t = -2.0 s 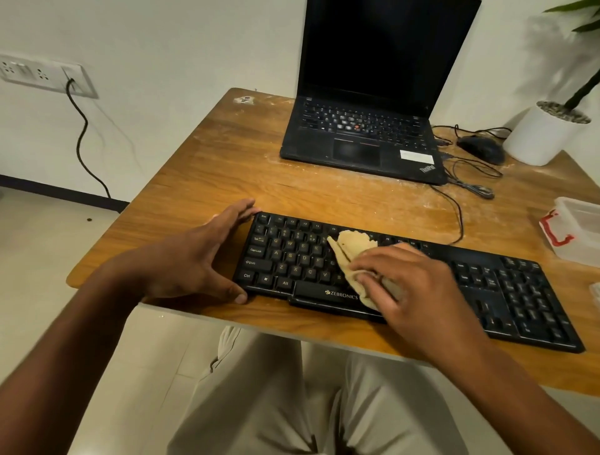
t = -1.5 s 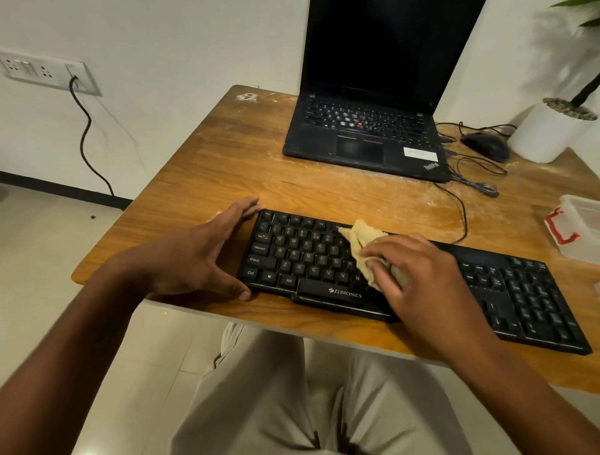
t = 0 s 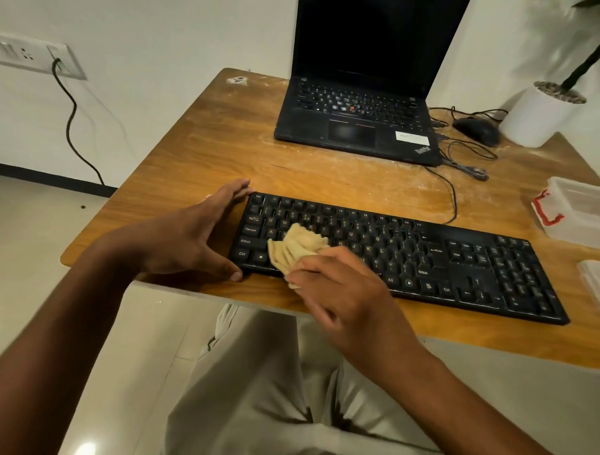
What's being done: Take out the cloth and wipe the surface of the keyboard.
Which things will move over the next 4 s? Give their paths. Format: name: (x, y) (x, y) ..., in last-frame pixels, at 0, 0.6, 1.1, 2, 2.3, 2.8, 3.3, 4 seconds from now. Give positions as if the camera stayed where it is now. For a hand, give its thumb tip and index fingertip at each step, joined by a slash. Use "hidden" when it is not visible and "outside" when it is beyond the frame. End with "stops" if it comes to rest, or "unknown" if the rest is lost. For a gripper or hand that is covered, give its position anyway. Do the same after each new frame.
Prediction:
beige cleaning cloth: (296, 250) (278, 243) (282, 247) (278, 246) (348, 260) (378, 238) (368, 210) (405, 211)
left hand: (238, 281)/(253, 178) (236, 282)/(253, 181) (236, 281)/(253, 182) (241, 279)/(251, 180) (240, 279)/(253, 180) (261, 286)/(280, 173) (299, 283)/(322, 179) (300, 285)/(324, 182)
right hand: (304, 286)/(293, 273) (274, 279)/(269, 282) (283, 288)/(280, 283) (279, 284)/(278, 282) (351, 294)/(344, 290) (378, 262)/(369, 246) (364, 217)/(356, 215) (398, 202)/(392, 202)

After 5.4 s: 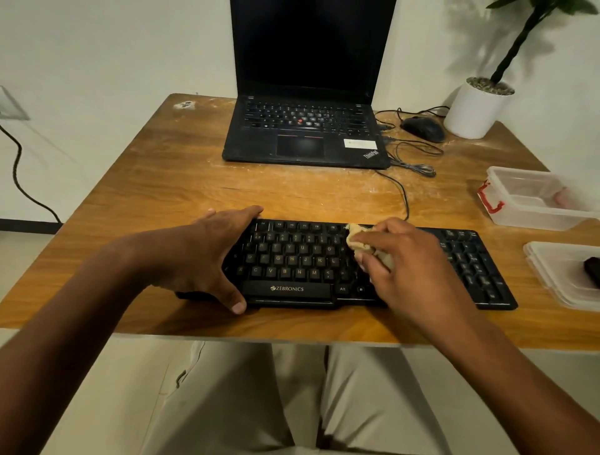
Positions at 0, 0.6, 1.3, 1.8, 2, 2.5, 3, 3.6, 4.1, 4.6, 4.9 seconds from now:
beige cleaning cloth: (362, 241) (325, 243) (376, 269) (380, 253) (336, 253) (401, 224) (411, 234) (401, 232) (398, 235) (434, 241) (402, 242)
left hand: (248, 311)/(268, 201) (249, 311)/(268, 201) (247, 312)/(267, 203) (247, 315)/(266, 205) (248, 317)/(266, 205) (293, 310)/(305, 198) (321, 315)/(325, 203) stops
right hand: (357, 251)/(349, 234) (325, 253)/(313, 243) (373, 280)/(363, 262) (380, 253)/(373, 239) (339, 272)/(327, 261) (397, 222)/(382, 206) (411, 233)/(392, 227) (403, 227)/(382, 222) (401, 232)/(382, 224) (436, 236)/(422, 219) (409, 250)/(396, 236)

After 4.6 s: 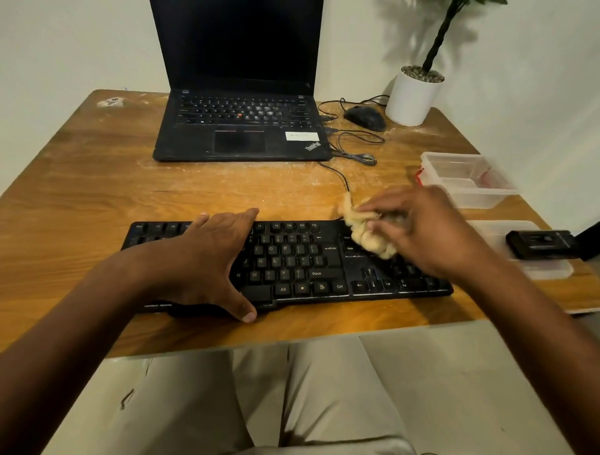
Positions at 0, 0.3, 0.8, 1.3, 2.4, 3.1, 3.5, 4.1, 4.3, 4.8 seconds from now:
beige cleaning cloth: (368, 230) (340, 233) (373, 238) (362, 245) (364, 253) (375, 245) (369, 243) (385, 261) (363, 252) (365, 266)
right hand: (369, 225)/(355, 209) (347, 241)/(334, 227) (373, 241)/(366, 220) (363, 254)/(353, 237) (364, 252)/(357, 237) (374, 251)/(366, 232) (366, 252)/(357, 235) (383, 272)/(371, 256) (363, 262)/(353, 246) (365, 287)/(354, 269)

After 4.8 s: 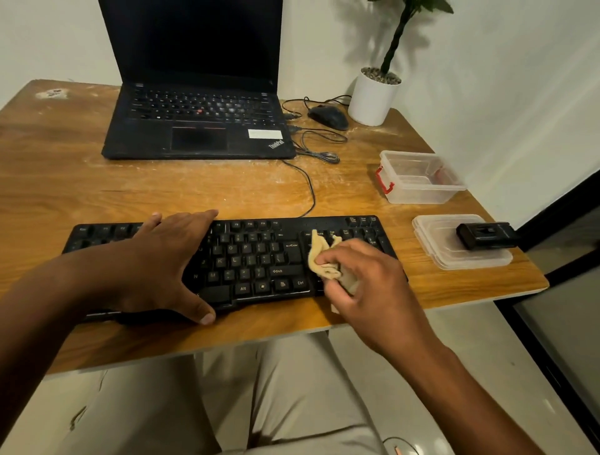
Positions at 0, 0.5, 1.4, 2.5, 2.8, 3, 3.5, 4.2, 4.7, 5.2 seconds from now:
beige cleaning cloth: (326, 262) (357, 216) (349, 228) (340, 205) (363, 207) (350, 225) (347, 225) (356, 243) (373, 235) (385, 228)
right hand: (326, 282)/(316, 265) (354, 219)/(350, 202) (349, 233)/(341, 221) (336, 203)/(333, 195) (358, 201)/(355, 189) (346, 224)/(340, 212) (343, 223)/(337, 211) (351, 248)/(343, 233) (366, 233)/(362, 220) (379, 223)/(377, 208)

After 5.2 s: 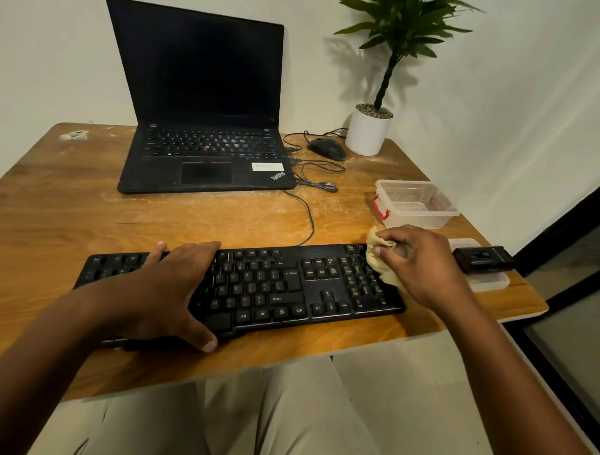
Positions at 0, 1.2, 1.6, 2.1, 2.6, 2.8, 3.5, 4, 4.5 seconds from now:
beige cleaning cloth: (382, 254) (378, 274) (364, 283) (365, 261) (372, 277) (350, 278) (318, 269) (296, 260) (296, 257)
left hand: (225, 341)/(223, 232) (272, 334)/(267, 226) (311, 333)/(303, 237) (313, 334)/(303, 239) (312, 330)/(301, 233) (315, 290)/(311, 208) (315, 232)/(316, 237) (291, 197)/(290, 207) (260, 176)/(258, 202)
right hand: (376, 250)/(373, 235) (374, 262)/(371, 241) (368, 283)/(360, 264) (370, 256)/(359, 240) (382, 269)/(370, 250) (360, 256)/(340, 252) (346, 227)/(315, 239) (327, 229)/(312, 229) (319, 208)/(291, 210)

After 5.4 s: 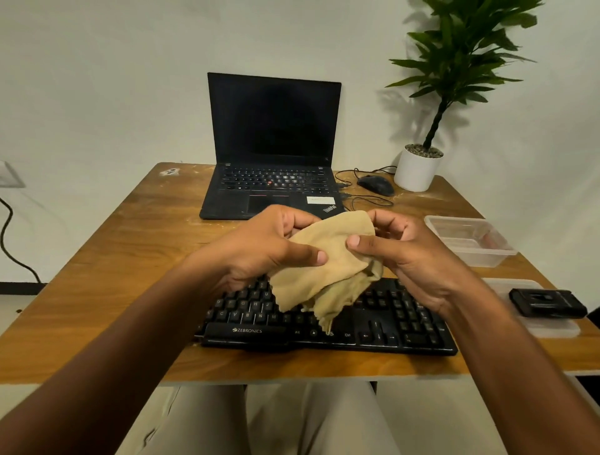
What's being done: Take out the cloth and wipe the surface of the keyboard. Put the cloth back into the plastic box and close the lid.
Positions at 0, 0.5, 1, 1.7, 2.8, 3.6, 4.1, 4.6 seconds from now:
beige cleaning cloth: (329, 264) (343, 244) (341, 253) (346, 234) (455, 220) (471, 233) (464, 238) (474, 242)
left hand: (326, 260)/(337, 242) (318, 231)/(324, 226) (324, 255)/(321, 233) (299, 220)/(329, 221) (427, 215)/(415, 200) (455, 229)/(448, 213) (453, 226)/(451, 211) (455, 226)/(465, 217)
right hand: (352, 243)/(345, 226) (360, 233)/(347, 205) (362, 252)/(353, 224) (383, 228)/(378, 220) (482, 213)/(475, 207) (486, 226)/(485, 224) (478, 234)/(485, 228) (487, 232)/(488, 225)

